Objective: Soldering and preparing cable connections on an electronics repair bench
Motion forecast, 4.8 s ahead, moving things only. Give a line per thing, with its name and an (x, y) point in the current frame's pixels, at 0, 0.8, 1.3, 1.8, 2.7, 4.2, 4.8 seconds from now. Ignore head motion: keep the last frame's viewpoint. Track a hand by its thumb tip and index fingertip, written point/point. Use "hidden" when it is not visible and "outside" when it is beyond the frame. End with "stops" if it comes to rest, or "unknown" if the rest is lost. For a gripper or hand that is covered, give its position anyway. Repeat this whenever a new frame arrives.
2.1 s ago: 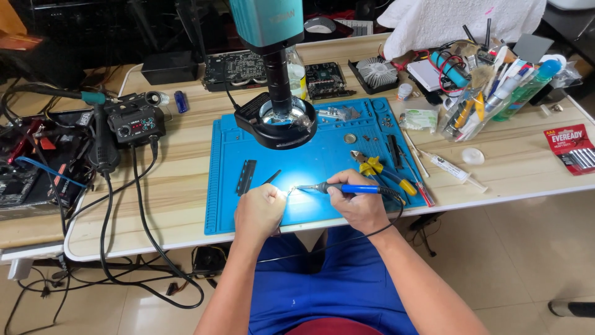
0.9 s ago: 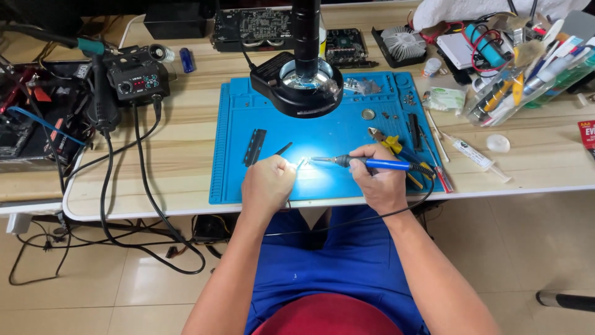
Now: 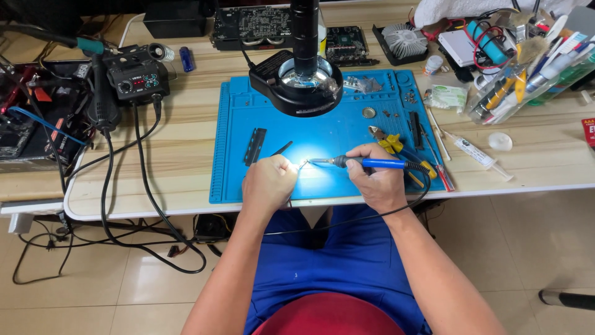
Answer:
left hand: (285, 175)/(289, 182) (285, 175)/(290, 181) (288, 180)/(285, 180) (282, 182)/(281, 191) stops

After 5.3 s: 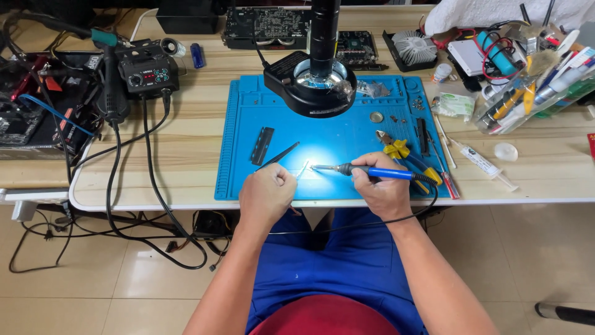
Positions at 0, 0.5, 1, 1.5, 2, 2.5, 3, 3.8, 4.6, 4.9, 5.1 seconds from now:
left hand: (285, 182)/(286, 192) (286, 183)/(286, 191) (287, 183)/(286, 193) (287, 182)/(289, 193) (285, 183)/(285, 193) (286, 180)/(287, 190) (285, 182)/(286, 191) (287, 187)/(287, 194) (289, 179)/(293, 185) (286, 172)/(288, 178) (284, 174)/(288, 180)

